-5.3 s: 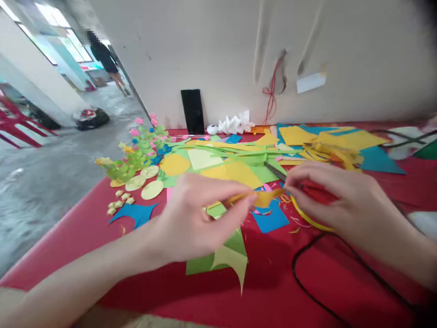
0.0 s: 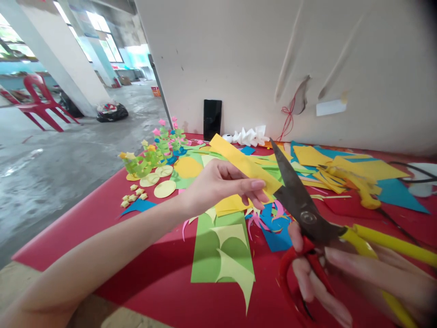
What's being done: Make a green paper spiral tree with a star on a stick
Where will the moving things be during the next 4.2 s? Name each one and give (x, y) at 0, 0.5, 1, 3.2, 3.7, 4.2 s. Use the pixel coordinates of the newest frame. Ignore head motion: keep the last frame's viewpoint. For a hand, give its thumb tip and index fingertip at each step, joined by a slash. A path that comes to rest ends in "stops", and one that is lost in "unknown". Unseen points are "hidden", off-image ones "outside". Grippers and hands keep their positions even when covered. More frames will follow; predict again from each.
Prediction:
narrow yellow paper strip: (246, 166) (246, 161) (249, 154) (257, 170) stops
left hand: (265, 185)/(268, 196) (265, 183)/(264, 194) (258, 167)/(257, 173) (259, 170)/(261, 177) (256, 162)/(257, 172) (261, 168)/(262, 177)

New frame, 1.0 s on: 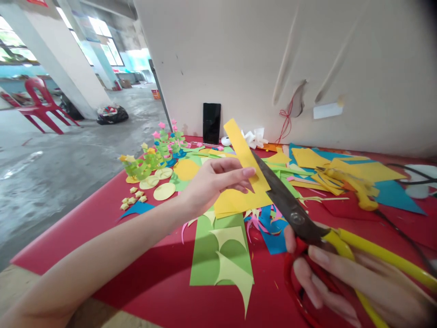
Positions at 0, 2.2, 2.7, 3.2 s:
narrow yellow paper strip: (246, 158) (254, 173) stops

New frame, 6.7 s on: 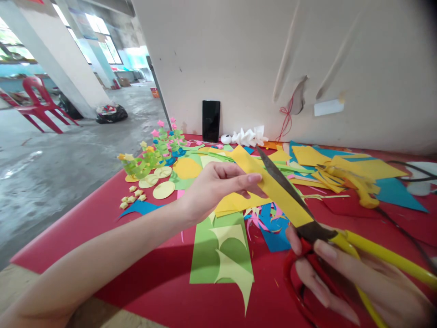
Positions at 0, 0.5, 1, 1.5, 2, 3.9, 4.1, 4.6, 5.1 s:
scissors with red and yellow handles: hidden hidden hidden (311, 232) (307, 228) (304, 196) (307, 201) (306, 205) (303, 199)
narrow yellow paper strip: hidden hidden hidden hidden hidden (237, 199) (226, 203) (213, 217) (210, 221)
wide yellow paper piece: (236, 204) (236, 204) (236, 204) (236, 204) (236, 204) (236, 204) (236, 204) (236, 204) (249, 204)
long green paper strip: hidden hidden hidden hidden hidden hidden hidden (286, 201) (296, 245)
left hand: (259, 177)/(262, 187) (262, 176)/(263, 187) (270, 187)/(270, 197) (269, 187)/(271, 197) (274, 197)/(274, 197) (243, 181)/(240, 189) (232, 185)/(235, 186) (238, 206)/(245, 195) (243, 211)/(247, 207)

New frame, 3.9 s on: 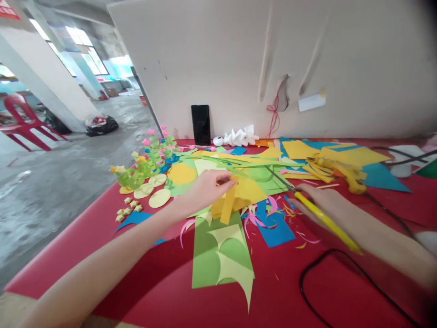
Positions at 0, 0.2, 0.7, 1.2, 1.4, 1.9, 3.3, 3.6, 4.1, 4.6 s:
scissors with red and yellow handles: (294, 190) (298, 195) (299, 198) (294, 193) stops
narrow yellow paper strip: (229, 200) (220, 205) (208, 220) (206, 224) stops
wide yellow paper piece: (239, 200) (239, 200) (239, 200) (236, 204) (233, 207) (225, 204) (170, 327) outside (236, 283) (242, 212)
long green paper strip: hidden hidden (281, 196) (293, 238) (293, 239) (291, 232) (255, 219) (252, 140) (239, 159) (239, 159)
left hand: (236, 181)/(234, 190) (226, 186)/(230, 187) (234, 206)/(241, 195) (239, 210)/(243, 206) (236, 204)/(242, 208) (242, 183)/(241, 190) outside outside (260, 244)/(253, 255) (253, 187)/(254, 194)
right hand: (293, 201)/(296, 200) (296, 205)/(304, 201) (301, 208)/(309, 204) (296, 209)/(284, 205) (282, 214)/(277, 214) (296, 195)/(288, 179) (274, 184)/(273, 181) (271, 143)/(268, 146) (251, 150)/(251, 148) (258, 188)/(257, 190)

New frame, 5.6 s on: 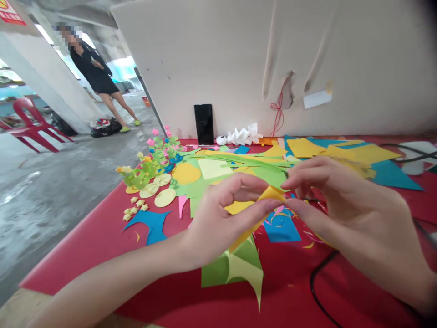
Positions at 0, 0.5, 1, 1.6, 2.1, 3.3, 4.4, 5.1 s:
wide yellow paper piece: (259, 214) (264, 230) (269, 244) (270, 246) (269, 247) (266, 250) (253, 276) (258, 265)
left hand: (282, 203)/(273, 197) (282, 213)/(283, 218) (284, 214)/(277, 223) (289, 217)/(274, 228) (291, 217)/(272, 227) (286, 214)/(268, 221) (290, 245)/(265, 252) (283, 228)/(274, 237)
right hand: (288, 198)/(288, 192) (290, 209)/(289, 210) (291, 212)/(290, 213) (296, 212)/(291, 215) (293, 214)/(290, 215) (282, 205)/(278, 208) (269, 230)/(282, 244) (275, 214)/(288, 226)

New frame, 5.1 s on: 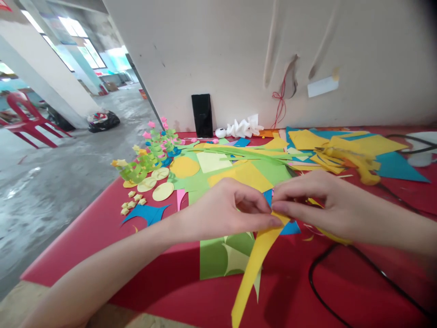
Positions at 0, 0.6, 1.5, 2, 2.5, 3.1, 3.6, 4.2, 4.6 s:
wide yellow paper piece: (256, 260) (249, 223) (282, 193) (290, 196) (279, 193) (267, 189) (282, 185) (281, 180) (270, 188)
left hand: (283, 223)/(273, 231) (281, 200)/(281, 218) (282, 199)/(283, 220) (277, 205)/(274, 222) (256, 168)/(251, 179) (265, 188)/(267, 191) (249, 174)/(250, 178) (264, 190)/(267, 198) (262, 197)/(267, 201)
right hand: (275, 208)/(289, 220) (272, 186)/(278, 201) (304, 152)/(307, 165) (301, 176)/(293, 175) unknown

